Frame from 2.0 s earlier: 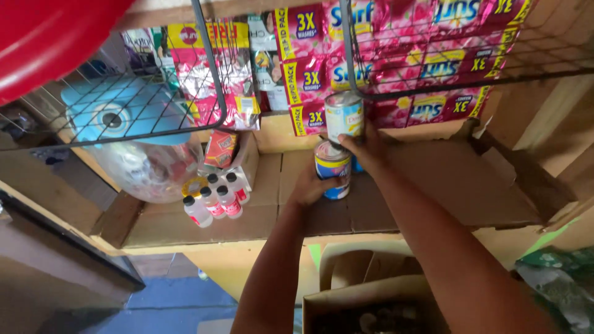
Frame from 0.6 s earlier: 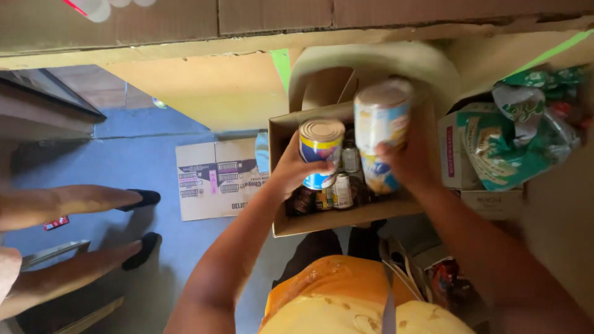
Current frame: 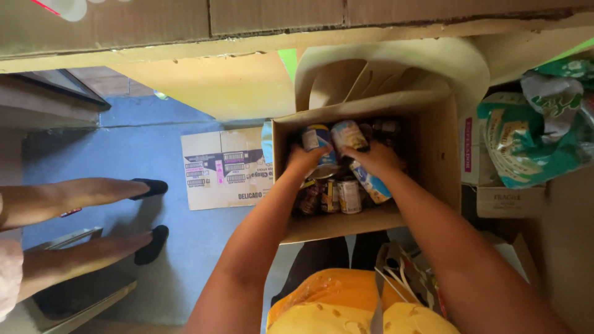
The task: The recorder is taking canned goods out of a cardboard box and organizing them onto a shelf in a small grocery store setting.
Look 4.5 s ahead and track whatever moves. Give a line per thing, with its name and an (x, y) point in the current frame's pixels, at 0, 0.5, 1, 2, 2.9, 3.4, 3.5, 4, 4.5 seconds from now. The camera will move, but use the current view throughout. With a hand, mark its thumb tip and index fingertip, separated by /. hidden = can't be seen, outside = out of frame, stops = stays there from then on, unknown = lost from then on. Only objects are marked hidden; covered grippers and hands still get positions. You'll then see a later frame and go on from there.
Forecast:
blue can with yellow band: (319, 149) (337, 138) hidden hidden hidden hidden hidden hidden (311, 135)
pair of white and blue milk cans: (359, 160) (369, 145) hidden hidden hidden hidden hidden hidden (336, 126)
left hand: (329, 147)/(311, 147) (337, 163)/(325, 135) (363, 136)/(368, 118) unknown
right hand: (344, 150)/(364, 146) (355, 146)/(371, 137) (355, 120)/(351, 111) unknown

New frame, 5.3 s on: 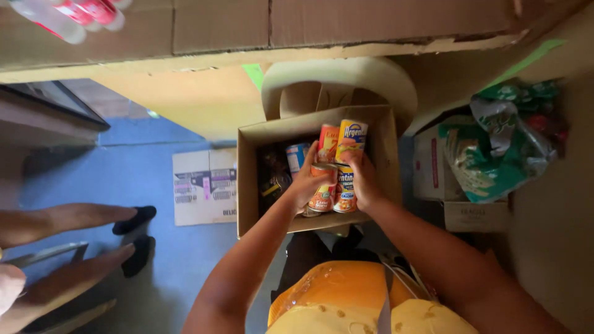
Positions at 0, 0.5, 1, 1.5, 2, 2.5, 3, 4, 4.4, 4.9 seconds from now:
pair of orange Lucky 7 carne norte cans: (325, 168) (339, 185) (343, 174) (354, 200) (354, 200) (354, 200) (354, 200) (354, 200) hidden hidden
pair of yellow and blue Argentina cans: (349, 165) (354, 164) (351, 153) (402, 209) (402, 209) (402, 209) (402, 209) (402, 209) hidden hidden
pair of green Fresca tuna cans: hidden hidden hidden hidden hidden hidden hidden outside (398, 121) (331, 184)
pair of red Lucky 7 cans: hidden hidden hidden hidden hidden hidden hidden hidden (428, 135) (361, 177)
left hand: (332, 180)/(317, 140) (345, 165)/(345, 157) (346, 176)/(334, 164) (337, 125)/(339, 112) unknown
right hand: (347, 153)/(342, 144) (353, 156)/(347, 159) (349, 166)/(352, 158) (336, 115)/(332, 111) unknown

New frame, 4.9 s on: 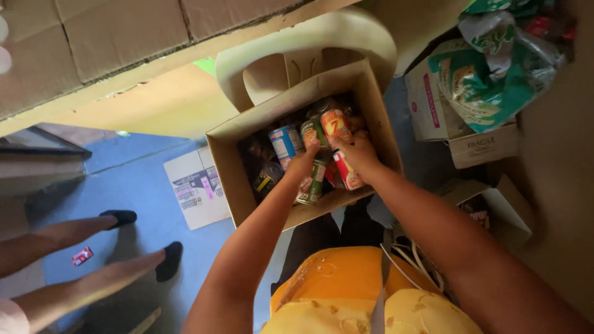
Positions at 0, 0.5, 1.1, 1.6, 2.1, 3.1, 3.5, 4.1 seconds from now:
pair of green Fresca tuna cans: (313, 161) (320, 148) (335, 131) stops
pair of red Lucky 7 cans: (342, 148) (348, 143) (362, 126) stops
left hand: (314, 141)/(314, 155) (330, 140)/(315, 144) (319, 147)/(307, 145) (297, 104)/(291, 95) unknown
right hand: (332, 137)/(342, 138) (338, 135)/(340, 134) (333, 147)/(333, 131) (314, 96)/(309, 89) unknown

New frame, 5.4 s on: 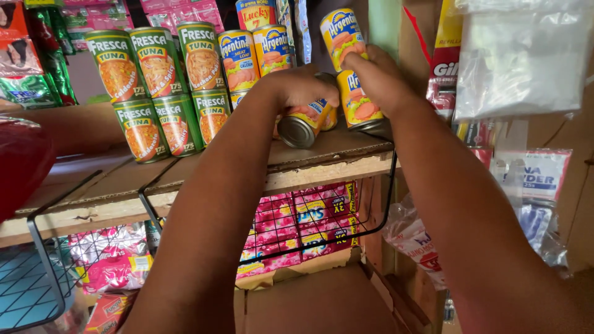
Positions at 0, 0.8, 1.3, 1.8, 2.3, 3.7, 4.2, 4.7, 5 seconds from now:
pair of yellow Argentina meat loaf cans: (308, 116) (326, 110) (314, 127) (270, 215) outside outside hidden hidden hidden
pair of yellow Argentina meat loaf cans: (352, 70) (363, 61) (364, 65) (357, 205) outside outside hidden hidden hidden
pair of yellow Argentina meat loaf cans: (240, 83) (240, 83) (240, 83) (240, 83) (240, 83) (240, 83) (240, 83) (240, 83) (254, 44)
pair of yellow Argentina meat loaf cans: (274, 60) (274, 60) (274, 60) (274, 60) (274, 60) (274, 60) (274, 60) (274, 60) (291, 38)
left hand: (337, 106)/(325, 84) (348, 110)/(347, 96) (340, 130)/(340, 120) (306, 179)/(300, 145) outside outside (274, 302)/(280, 291) (285, 71)/(251, 15) (283, 72)/(245, 15)
right hand: (348, 61)/(344, 57) (353, 58)/(360, 45) (354, 64)/(368, 41) unknown

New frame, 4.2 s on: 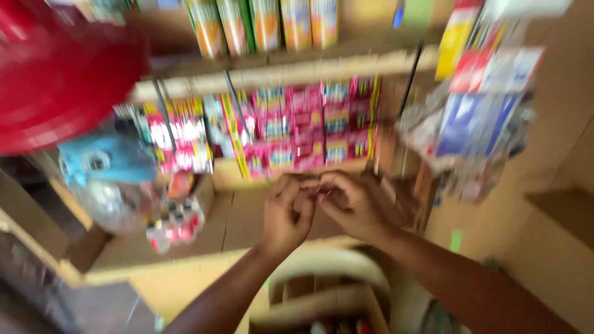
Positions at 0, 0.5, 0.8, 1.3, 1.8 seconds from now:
pair of yellow Argentina meat loaf cans: (297, 23) (297, 23) outside outside (306, 5)
pair of yellow Argentina meat loaf cans: (324, 21) (324, 21) outside outside outside
left hand: (307, 193)/(311, 185) (320, 21)/outside (318, 23)/outside (321, 30)/outside (323, 27)/outside
right hand: (319, 200)/(318, 184) outside (322, 5)/outside (327, 14)/(342, 2) (339, 15)/outside

